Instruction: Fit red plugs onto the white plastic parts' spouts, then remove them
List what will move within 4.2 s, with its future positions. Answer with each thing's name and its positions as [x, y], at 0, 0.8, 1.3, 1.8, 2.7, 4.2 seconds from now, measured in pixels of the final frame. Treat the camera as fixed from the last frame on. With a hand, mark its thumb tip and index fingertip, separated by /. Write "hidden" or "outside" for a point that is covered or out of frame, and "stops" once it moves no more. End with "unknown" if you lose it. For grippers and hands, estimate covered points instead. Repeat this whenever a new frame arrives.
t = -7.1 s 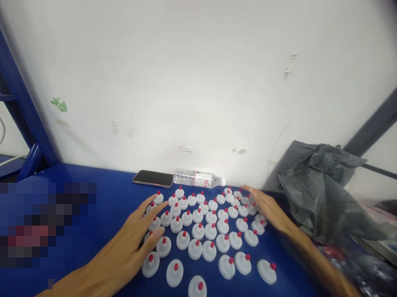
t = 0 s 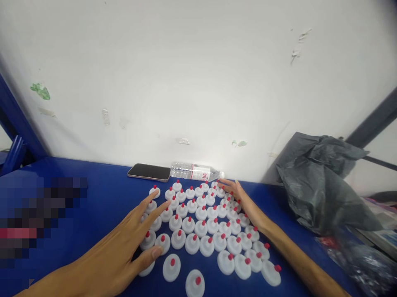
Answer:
left hand: [156, 247]/[160, 202] [139, 202]/[142, 201] [139, 210]/[134, 218] [138, 212]/[135, 217] [140, 211]/[136, 217] [139, 246]/[152, 245]
right hand: [237, 180]/[219, 180] [237, 184]/[235, 183] [230, 189]/[231, 193] [228, 190]/[230, 192] [228, 190]/[231, 195] [228, 189]/[231, 196]

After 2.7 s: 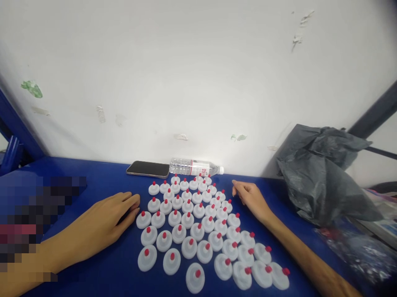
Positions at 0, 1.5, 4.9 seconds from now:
left hand: [140, 208]/[136, 214] [138, 242]/[152, 240] [129, 220]/[123, 231]
right hand: [228, 185]/[230, 190] [228, 184]/[231, 191] [240, 188]/[242, 189]

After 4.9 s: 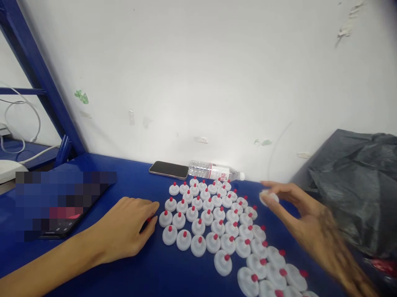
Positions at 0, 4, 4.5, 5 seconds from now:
white plastic spout cap: [269, 197] hidden [272, 223] [272, 223]
white plastic spout cap: [170, 235] hidden hidden [277, 207]
right hand: [268, 196]/[270, 197] [252, 244]/[243, 228] unknown

